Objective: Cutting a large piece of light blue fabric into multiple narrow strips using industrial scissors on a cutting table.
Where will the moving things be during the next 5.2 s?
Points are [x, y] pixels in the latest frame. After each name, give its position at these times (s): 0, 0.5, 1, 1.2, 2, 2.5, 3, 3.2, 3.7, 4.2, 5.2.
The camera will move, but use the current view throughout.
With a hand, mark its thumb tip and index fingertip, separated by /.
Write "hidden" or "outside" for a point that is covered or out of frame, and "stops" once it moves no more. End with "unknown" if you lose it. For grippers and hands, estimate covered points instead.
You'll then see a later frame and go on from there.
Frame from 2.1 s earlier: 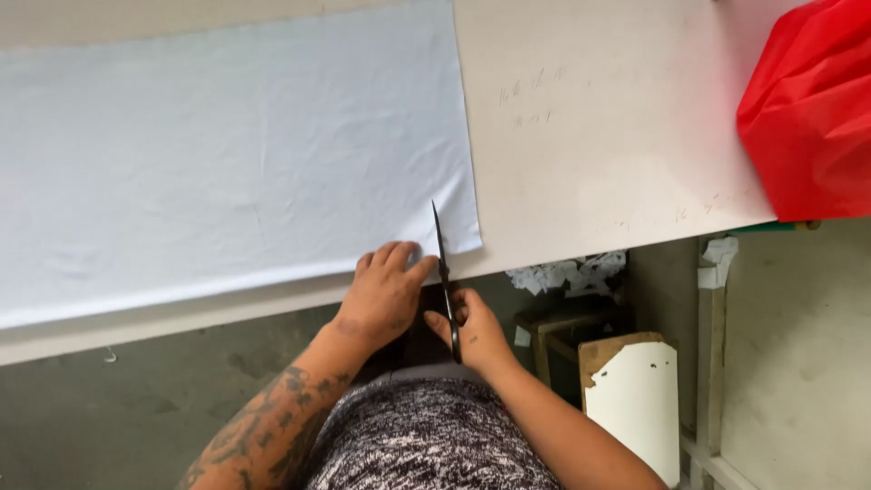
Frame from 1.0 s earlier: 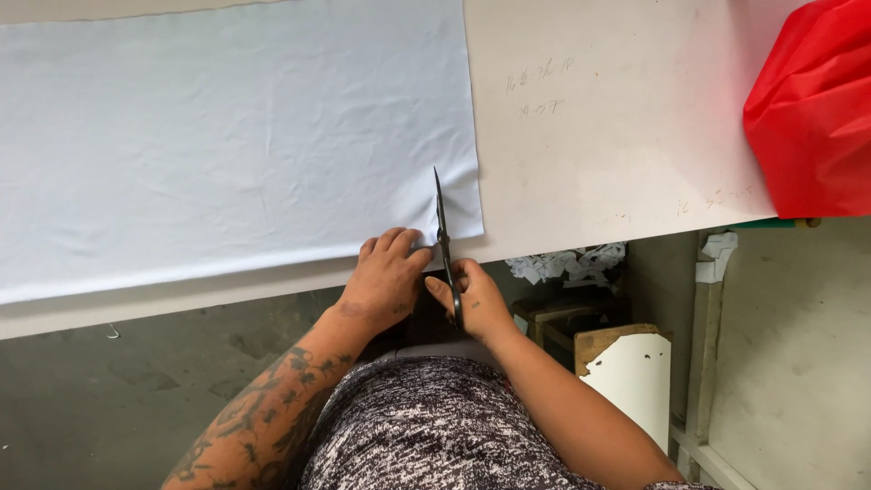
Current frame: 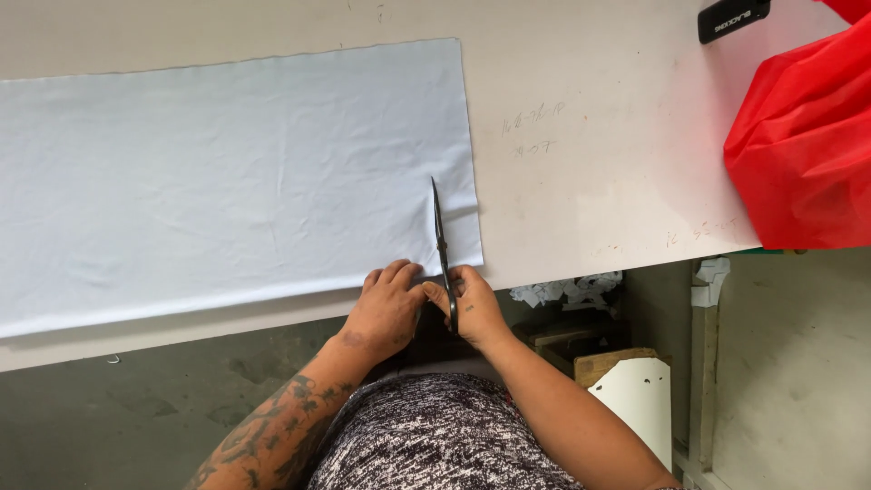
black tailor's scissors: [441, 246] [438, 222] [436, 212] [435, 202] [433, 176] [429, 151] [427, 134] [426, 131] [424, 115] [425, 112] [442, 308]
large light blue fabric sheet: [234, 181] [222, 186] [209, 186] stops
left hand: [416, 307]/[425, 294] [414, 308]/[421, 300] [382, 249]/[384, 217] [376, 234]/[366, 192] [386, 236]/[364, 191] [387, 238]/[365, 192] [386, 240]/[365, 193] [386, 240]/[365, 193] [387, 241]/[366, 194] [387, 240]/[366, 194] [375, 218]/[363, 188]
right hand: [418, 282]/[439, 283] [417, 261]/[437, 260] [411, 240]/[437, 249] [410, 232]/[436, 239] [408, 210]/[432, 217] [404, 183]/[431, 194] [400, 162]/[428, 177] [400, 163]/[428, 175] [398, 145]/[427, 161] [399, 141]/[426, 157] [431, 363]/[448, 342]

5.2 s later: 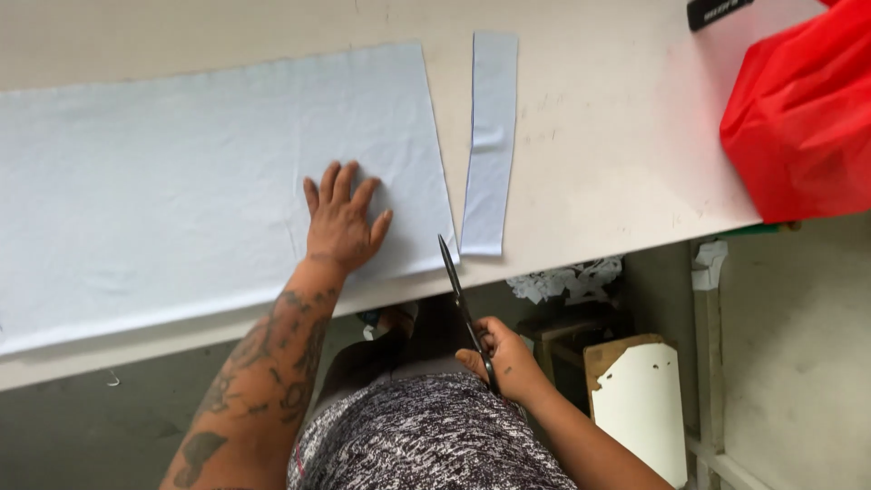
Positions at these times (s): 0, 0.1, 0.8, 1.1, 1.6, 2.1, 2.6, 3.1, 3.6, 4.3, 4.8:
black tailor's scissors: [460, 298] [464, 332] [430, 311] [428, 307] [428, 304] [430, 307] [424, 285] [423, 282] [421, 272] [416, 250] [412, 230]
large light blue fabric sheet: [218, 188] [218, 188] [232, 200] [234, 200] [232, 198] [219, 193] [210, 191] [207, 190] [209, 188] [200, 192] [196, 194]
left hand: [390, 213]/[376, 184] [389, 208]/[373, 183] [389, 291]/[405, 264] [392, 292]/[407, 266] [393, 293]/[409, 265] [394, 293]/[411, 268] [394, 295]/[411, 266] [389, 297]/[401, 276] [385, 300]/[398, 287] [392, 302]/[395, 294] [391, 304]/[394, 299]
right hand: [454, 352]/[468, 332] [458, 384]/[470, 366] [414, 357]/[437, 341] [408, 353]/[433, 335] [407, 350]/[431, 333] [414, 351]/[434, 340] [405, 326]/[430, 316] [404, 322]/[427, 316] [402, 309]/[424, 309] [391, 287]/[416, 289] [394, 266]/[412, 268]

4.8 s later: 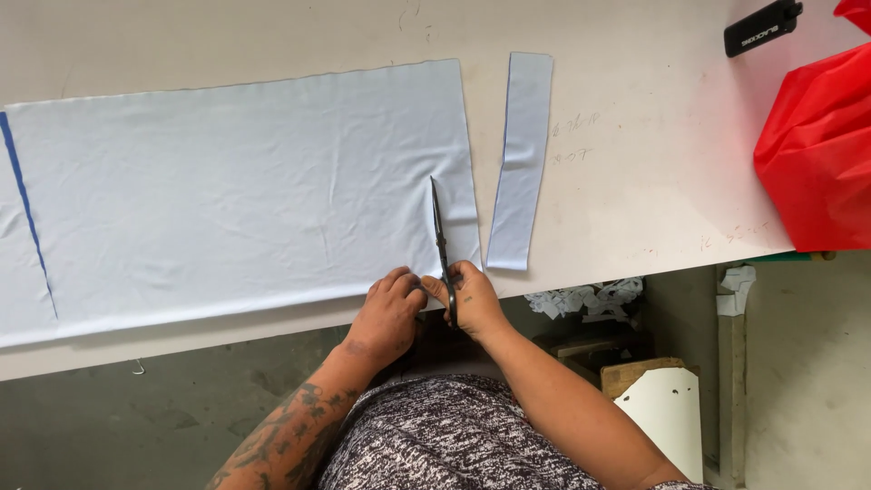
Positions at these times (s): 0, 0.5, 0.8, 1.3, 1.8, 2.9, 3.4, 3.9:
black tailor's scissors: [441, 242] [436, 221] [438, 223] [435, 202] [433, 179] [426, 141] [425, 129] [429, 119]
large light blue fabric sheet: [240, 199] [234, 203] [219, 203] stops
left hand: [415, 313]/[419, 308] [419, 315]/[417, 308] [403, 294]/[408, 281] [345, 232]/[333, 203] [350, 227]/[331, 208] stops
right hand: [422, 277]/[439, 279] [414, 251]/[438, 258] [414, 253]/[439, 258] [412, 232]/[436, 239] [408, 207]/[433, 218] [402, 169]/[429, 183] [400, 154]/[427, 171] [405, 150]/[429, 161]

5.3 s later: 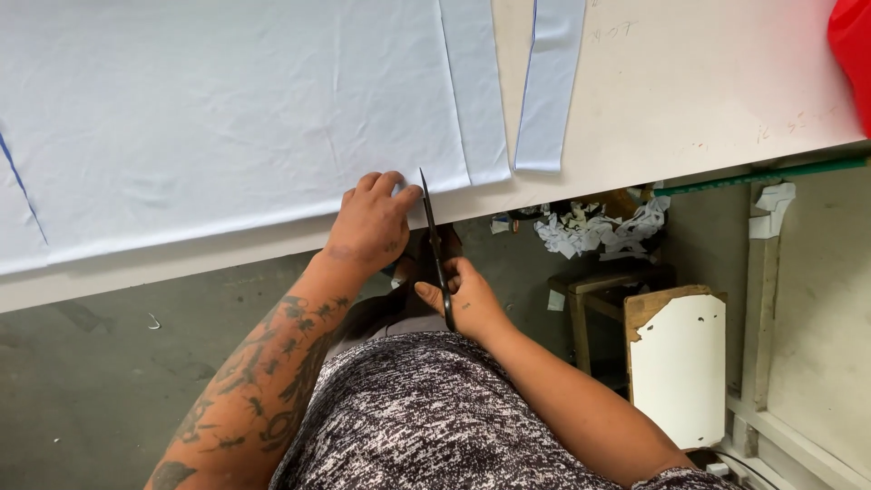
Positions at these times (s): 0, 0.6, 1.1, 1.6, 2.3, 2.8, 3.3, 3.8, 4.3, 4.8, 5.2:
black tailor's scissors: [434, 238] [435, 237] [431, 221] [430, 217] [423, 185] [420, 165] [415, 141] [410, 114] [404, 87] [399, 64] [399, 58]
large light blue fabric sheet: [225, 112] [223, 106] [205, 97] [200, 95] [187, 101] [184, 99] [177, 100] [170, 102] [164, 98] [153, 110] [153, 110]
left hand: [400, 221]/[413, 196] [400, 222]/[416, 197] [400, 226]/[417, 198] [399, 227]/[413, 204] [397, 231]/[404, 221] [401, 231]/[404, 222] [405, 230]/[402, 229] [400, 232]/[402, 231] [392, 223]/[397, 230] [296, 155]/[296, 128] [269, 141]/[257, 115]
right hand: [415, 284]/[441, 273] [416, 278]/[441, 272] [410, 260]/[436, 255] [408, 257]/[434, 256] [399, 221]/[425, 228] [394, 202]/[420, 210] [393, 179]/[418, 187] [381, 148]/[414, 162] [375, 115]/[410, 140] [370, 92]/[407, 118] [373, 88]/[405, 113]

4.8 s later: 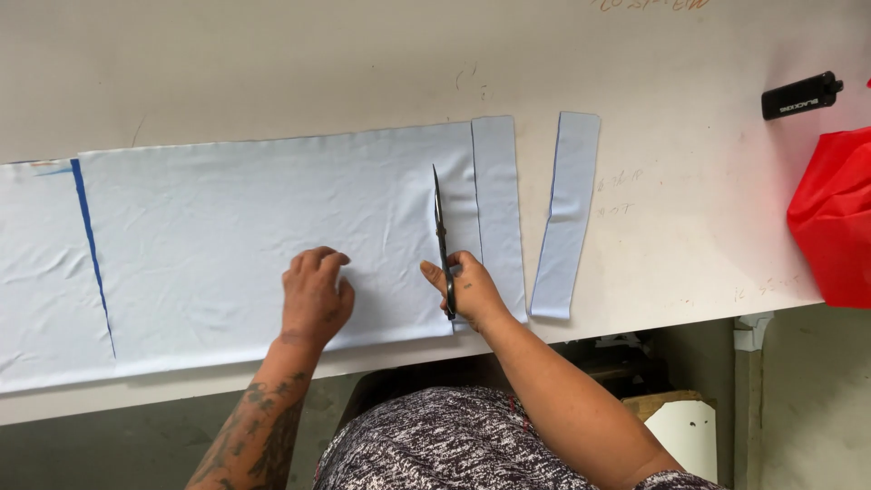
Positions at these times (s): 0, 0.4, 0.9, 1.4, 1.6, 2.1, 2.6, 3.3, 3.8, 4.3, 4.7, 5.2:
black tailor's scissors: [441, 231] [441, 226] [440, 207] [438, 190] [437, 188] [443, 207] [460, 392] [419, 377] [416, 370] [418, 373] [416, 355] [416, 352]
large light blue fabric sheet: [242, 252] [242, 252] [242, 252] [242, 252] [242, 252] [242, 252] [242, 252] [235, 265] [238, 265] [240, 263] [233, 264] [225, 264]
left hand: [342, 286]/[345, 264] [319, 273]/[313, 251] [324, 272]/[313, 253] [326, 271]/[313, 252] [325, 270]/[313, 253] [327, 269]/[314, 252] [355, 308]/[354, 276] [387, 357]/[403, 329] [386, 358]/[403, 331] stops
right hand: [418, 260]/[442, 268] [420, 256]/[440, 264] [417, 237]/[439, 244] [415, 222]/[438, 230] [414, 218]/[438, 229] [421, 245]/[442, 247] [443, 446]/[461, 422] [399, 421]/[423, 401] [394, 414]/[421, 394] [399, 416]/[419, 405] [391, 398]/[419, 381] [393, 394]/[419, 381]

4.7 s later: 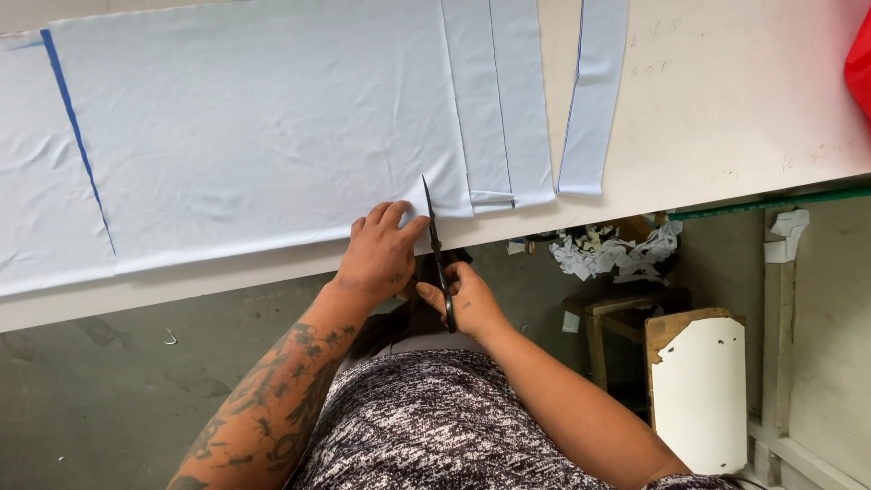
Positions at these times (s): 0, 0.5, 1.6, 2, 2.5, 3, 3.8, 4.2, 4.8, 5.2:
black tailor's scissors: [435, 245] [436, 239] [427, 199] [422, 175] [419, 150] [414, 130] [415, 131] [418, 134] [414, 123] [412, 114]
large light blue fabric sheet: [231, 133] [222, 128] [210, 127] [197, 127] [189, 124] [187, 122] [192, 128] stops
left hand: [404, 249]/[423, 222] [404, 252]/[422, 226] [403, 266]/[408, 248] [402, 264]/[408, 252] [402, 263]/[411, 252] [375, 227]/[388, 205] [170, 143]/[153, 126] [162, 144]/[153, 126] [251, 155]/[222, 119] [328, 162]/[294, 124]
right hand: [412, 285]/[440, 278] [415, 277]/[441, 275] [406, 236]/[429, 243] [400, 212]/[423, 218] [393, 178]/[422, 194] [388, 153]/[416, 176] [397, 161]/[418, 176] [399, 166]/[421, 179] [386, 154]/[418, 171] [385, 140]/[414, 162]

